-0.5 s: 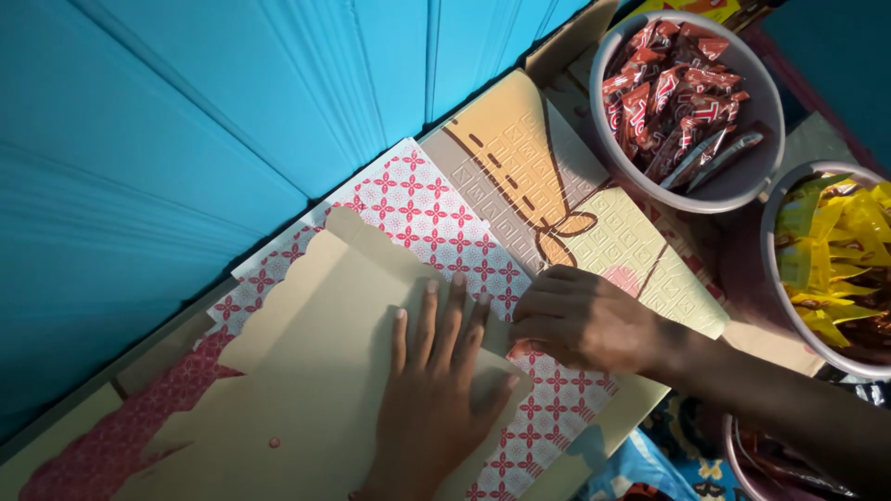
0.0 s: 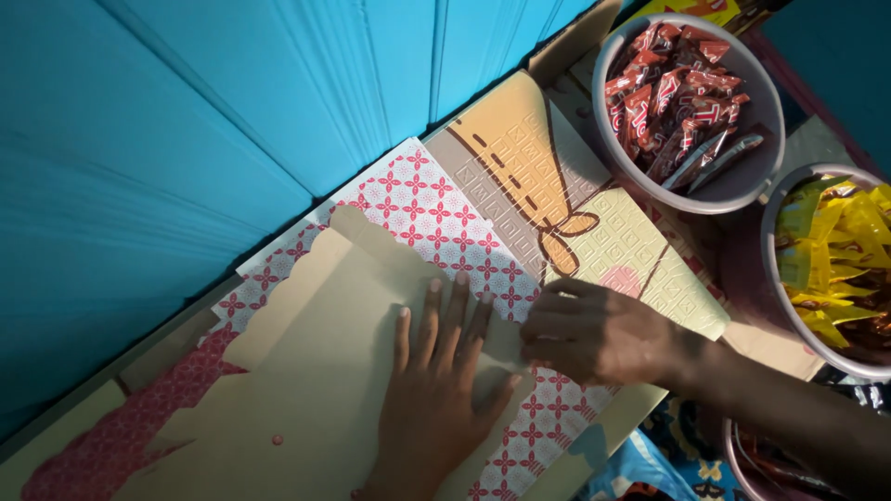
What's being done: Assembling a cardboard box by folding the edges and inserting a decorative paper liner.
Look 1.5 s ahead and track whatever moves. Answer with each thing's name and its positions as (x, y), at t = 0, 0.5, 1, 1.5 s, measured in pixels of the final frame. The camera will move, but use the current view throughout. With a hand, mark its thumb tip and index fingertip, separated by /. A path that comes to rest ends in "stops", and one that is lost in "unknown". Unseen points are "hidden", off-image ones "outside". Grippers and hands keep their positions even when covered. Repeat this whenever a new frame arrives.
left hand: (518, 378)/(483, 299) (517, 379)/(484, 300) (518, 381)/(495, 327) (524, 392)/(509, 357)

